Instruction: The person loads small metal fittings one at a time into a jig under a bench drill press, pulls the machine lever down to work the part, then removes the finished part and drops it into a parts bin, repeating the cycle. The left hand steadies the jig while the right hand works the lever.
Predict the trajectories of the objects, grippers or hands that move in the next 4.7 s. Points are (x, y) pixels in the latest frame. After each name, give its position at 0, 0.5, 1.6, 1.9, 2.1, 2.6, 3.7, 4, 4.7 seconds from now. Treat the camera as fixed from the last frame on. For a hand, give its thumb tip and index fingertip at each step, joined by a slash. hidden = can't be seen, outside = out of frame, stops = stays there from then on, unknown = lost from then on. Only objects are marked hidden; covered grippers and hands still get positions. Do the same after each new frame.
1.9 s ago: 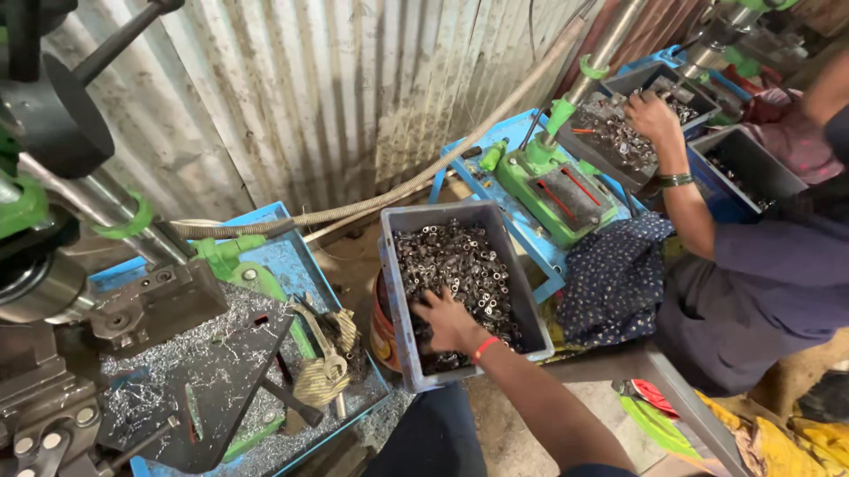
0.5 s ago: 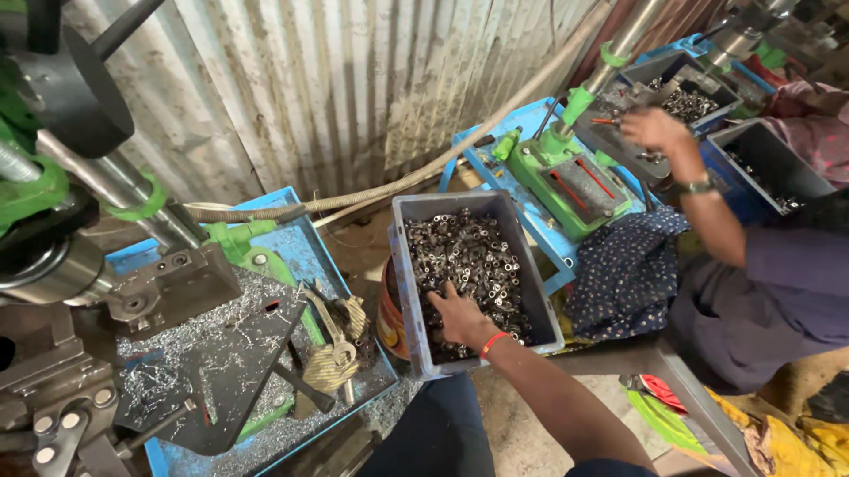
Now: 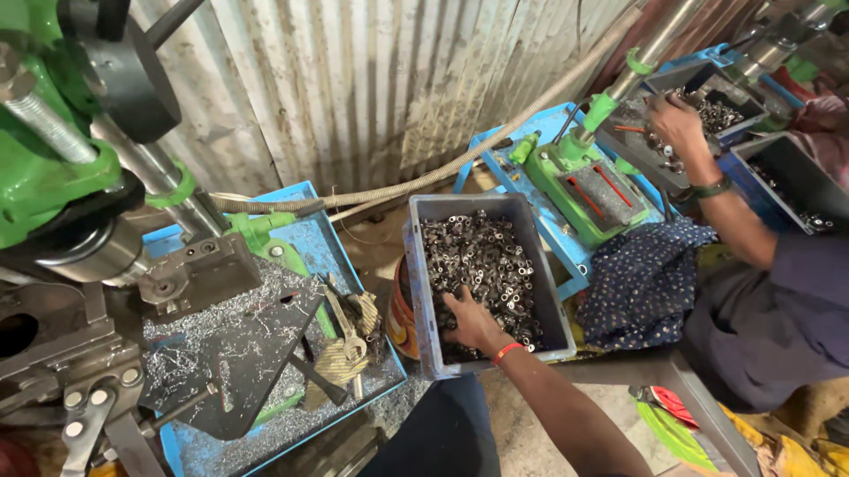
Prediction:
flat steel jig clamp handle: (82, 440) (82, 440) outside (87, 466) (93, 458) (87, 458) (57, 474) outside outside
handful of small metal fittings: (462, 318) (492, 298) (231, 309) (233, 324) stops
handful of small metal fittings: hidden hidden hidden hidden hidden (456, 328) (457, 322) (478, 295) (267, 334)
right hand: (446, 338)/(443, 292) (463, 309)/(470, 270) (238, 343)/(219, 313) (432, 278)/(444, 266) (452, 326)/(457, 300) (435, 352)/(433, 299) (435, 333)/(430, 302) (448, 300)/(453, 290) (256, 355)/(264, 330)

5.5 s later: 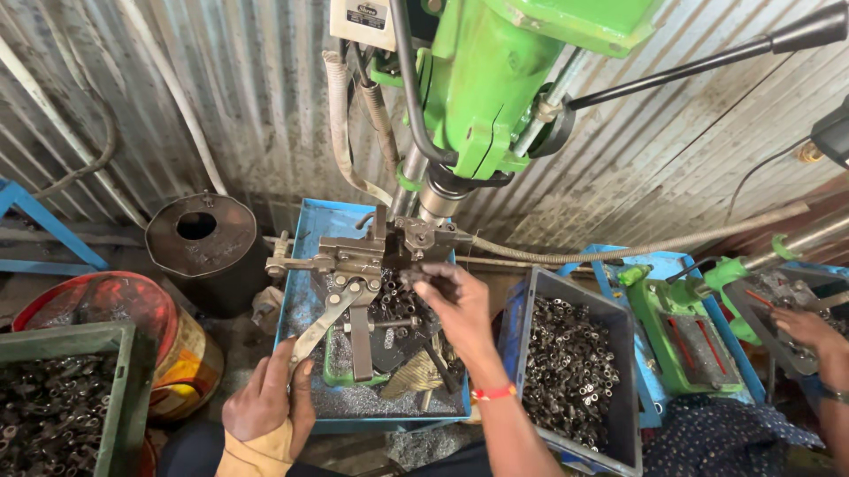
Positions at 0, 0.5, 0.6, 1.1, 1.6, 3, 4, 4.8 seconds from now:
black drill press feed lever: (706, 65) (706, 65) (706, 65) (628, 124) (689, 153) (647, 204) (674, 69) (674, 69)
flat steel jig clamp handle: (318, 329) (304, 323) (309, 316) (308, 288) (310, 288) (309, 288) (326, 319) (320, 326)
small metal ring fitting: (410, 277) (416, 264) (416, 257) hidden hidden hidden (442, 268) hidden
left hand: (306, 366)/(293, 339) (286, 338)/(269, 309) (283, 311)/(268, 278) (301, 253)/(292, 256) (300, 253)/(291, 255) (302, 250)/(294, 250) (308, 365)/(296, 335) (305, 368)/(293, 341)
right hand: (421, 288)/(426, 269) (426, 268)/(441, 252) (461, 255)/(474, 243) outside outside/(796, 187) (769, 262)/(691, 270) (438, 258)/(434, 255) (528, 354)/(531, 333)

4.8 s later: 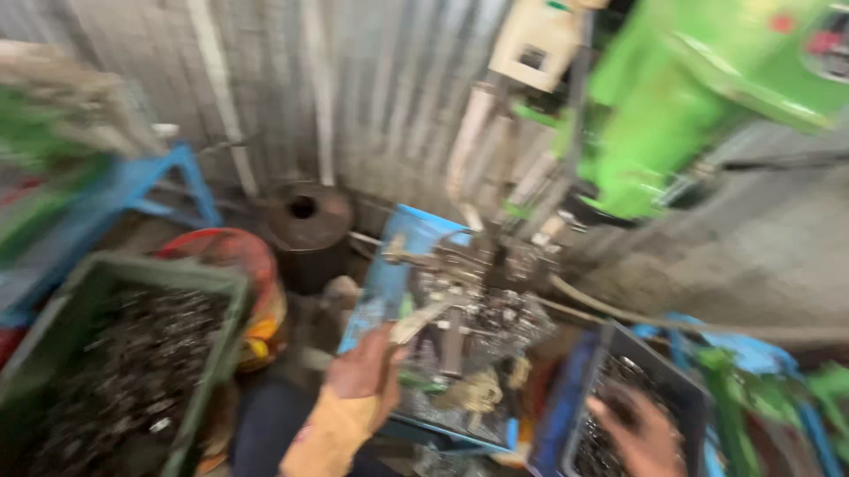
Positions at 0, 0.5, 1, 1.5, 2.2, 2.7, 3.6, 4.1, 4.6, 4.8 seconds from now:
black drill press feed lever: (792, 163) (792, 163) (792, 163) (792, 163) (848, 215) (837, 259) (811, 278) outside stops
flat steel jig clamp handle: (418, 319) (409, 323) (410, 318) (420, 288) (420, 283) (418, 283) (418, 283) (414, 311) (419, 313) (418, 318)
small metal ring fitting: hidden (518, 314) (499, 291) hidden hidden hidden hidden hidden (576, 308) hidden
left hand: (397, 352)/(393, 325) (394, 353)/(389, 325) (393, 350)/(385, 324) (415, 263)/(415, 246) (417, 251)/(414, 247) (417, 251)/(413, 246) (417, 251)/(411, 246) (394, 333)/(389, 307) (404, 343)/(396, 320) (408, 340)/(401, 318)
right hand: (597, 406)/(603, 385) (521, 313)/(531, 308) (518, 298)/(517, 290) (625, 250)/(607, 254) outside outside outside (605, 312)/(590, 312) (548, 290)/(553, 279) (514, 258)/(530, 233)

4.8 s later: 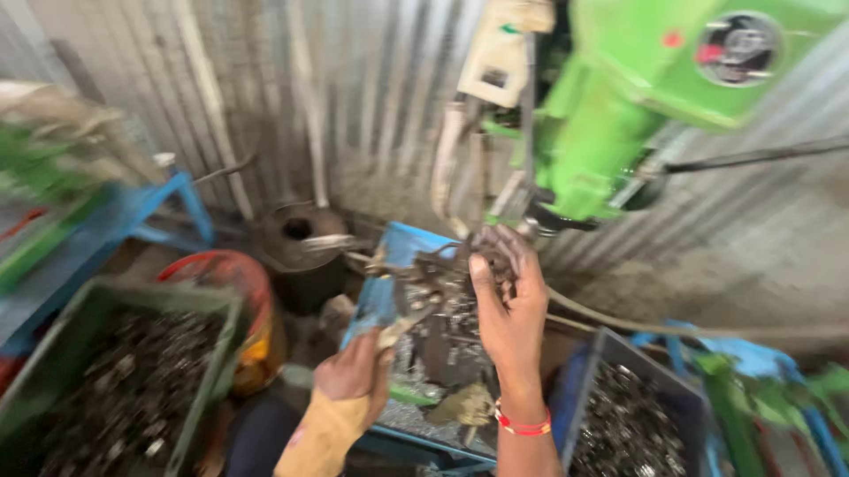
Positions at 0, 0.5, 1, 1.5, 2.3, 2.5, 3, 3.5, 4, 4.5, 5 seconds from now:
black drill press feed lever: (765, 155) (765, 155) (765, 155) (765, 155) (765, 155) (765, 155) (764, 229) (748, 248) (730, 255) (793, 158) (793, 158)
flat steel jig clamp handle: (398, 330) (397, 331) (397, 330) (395, 331) (399, 294) (398, 293) (397, 293) (396, 294) (396, 294) (395, 305) (397, 327)
small metal ring fitting: hidden (489, 339) (491, 306) (483, 292) hidden hidden hidden hidden hidden hidden (488, 299)
left hand: (388, 352)/(381, 331) (386, 355)/(380, 336) (385, 355)/(377, 333) (386, 353)/(378, 333) (396, 271)/(388, 259) (402, 257)/(389, 260) (398, 258)/(388, 261) (397, 258)/(389, 257) (396, 258)/(390, 258) (384, 285)/(382, 265) (379, 350)/(371, 336)
right hand: (481, 267)/(496, 242) (485, 341)/(494, 337) (498, 309)/(493, 302) (504, 293)/(503, 297) (627, 243)/(605, 246) (711, 133)/(674, 119) outside/(844, 274) outside/(784, 308) outside/(763, 326) (720, 308)/(698, 287) (504, 299)/(503, 297)

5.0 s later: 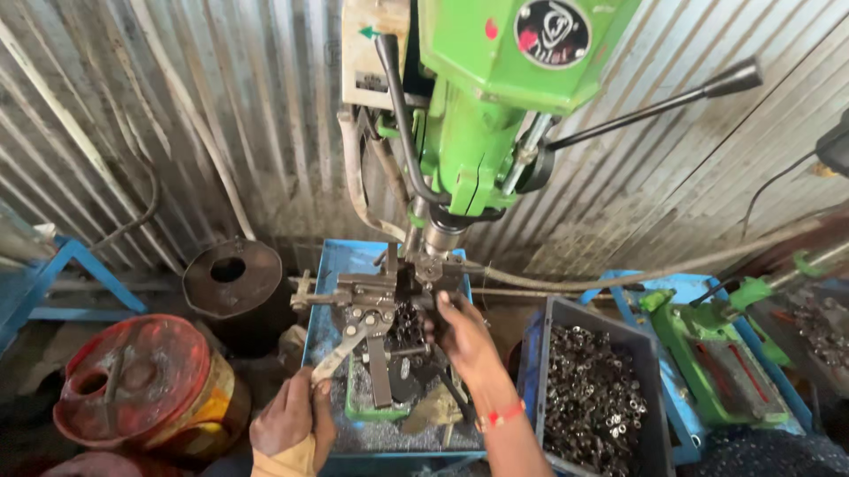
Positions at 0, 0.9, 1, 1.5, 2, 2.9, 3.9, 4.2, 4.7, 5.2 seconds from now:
black drill press feed lever: (653, 110) (653, 110) (653, 110) (653, 110) (653, 110) (640, 191) (618, 220) (631, 181) (656, 111) (656, 111)
flat steel jig clamp handle: (338, 354) (337, 355) (335, 355) (329, 349) (327, 323) (326, 323) (330, 323) (330, 328) (339, 354) (338, 358)
small metal ring fitting: hidden hidden (434, 318) (423, 297) hidden hidden hidden hidden (432, 292) (482, 305)
left hand: (324, 384)/(313, 371) (325, 382)/(312, 370) (325, 381)/(313, 371) (314, 368)/(305, 363) (319, 292)/(312, 281) (319, 286)/(311, 287) (319, 286)/(310, 288) (313, 298)/(310, 287) (323, 391)/(307, 372) (323, 390)/(308, 373)
right hand: (445, 295)/(445, 292) (428, 329)/(422, 306) (432, 324)/(437, 309) (438, 295)/(433, 294) (501, 265)/(497, 266) (799, 207)/(691, 232) (725, 270)/(652, 266) (704, 276)/(668, 242) (447, 288)/(438, 291) (486, 294)/(478, 293)

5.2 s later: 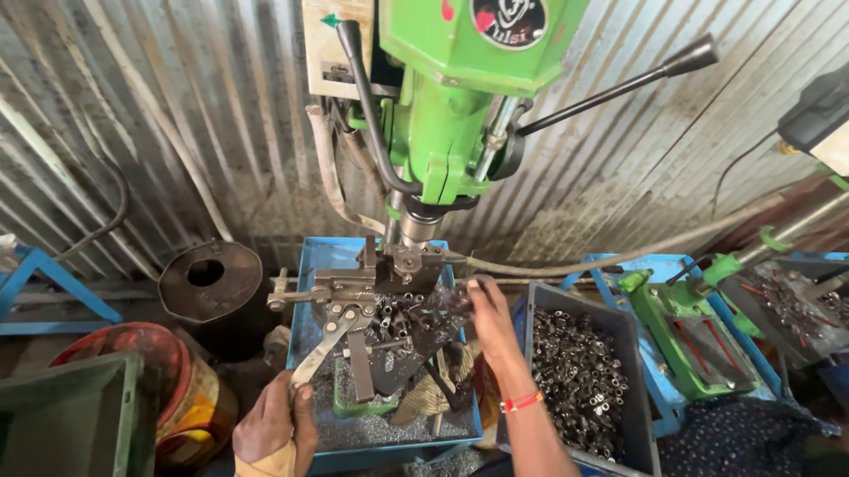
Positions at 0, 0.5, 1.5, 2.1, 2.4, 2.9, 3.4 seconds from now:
flat steel jig clamp handle: (318, 354) (315, 351) hidden (370, 381) stops
steel depth stop nut: (495, 140) (495, 140) (495, 140) (477, 151) (482, 145) stops
left hand: (306, 387)/(290, 371) (318, 380)/(305, 376) (339, 320)/(330, 281) (484, 148)/(471, 149) (489, 147)/(477, 143) stops
right hand: (466, 284)/(459, 283) (432, 325)/(436, 295) (506, 211)/(524, 195) (493, 159)/(509, 146) (496, 158)/(511, 142) (489, 157)/(506, 137) (488, 153)/(504, 133)

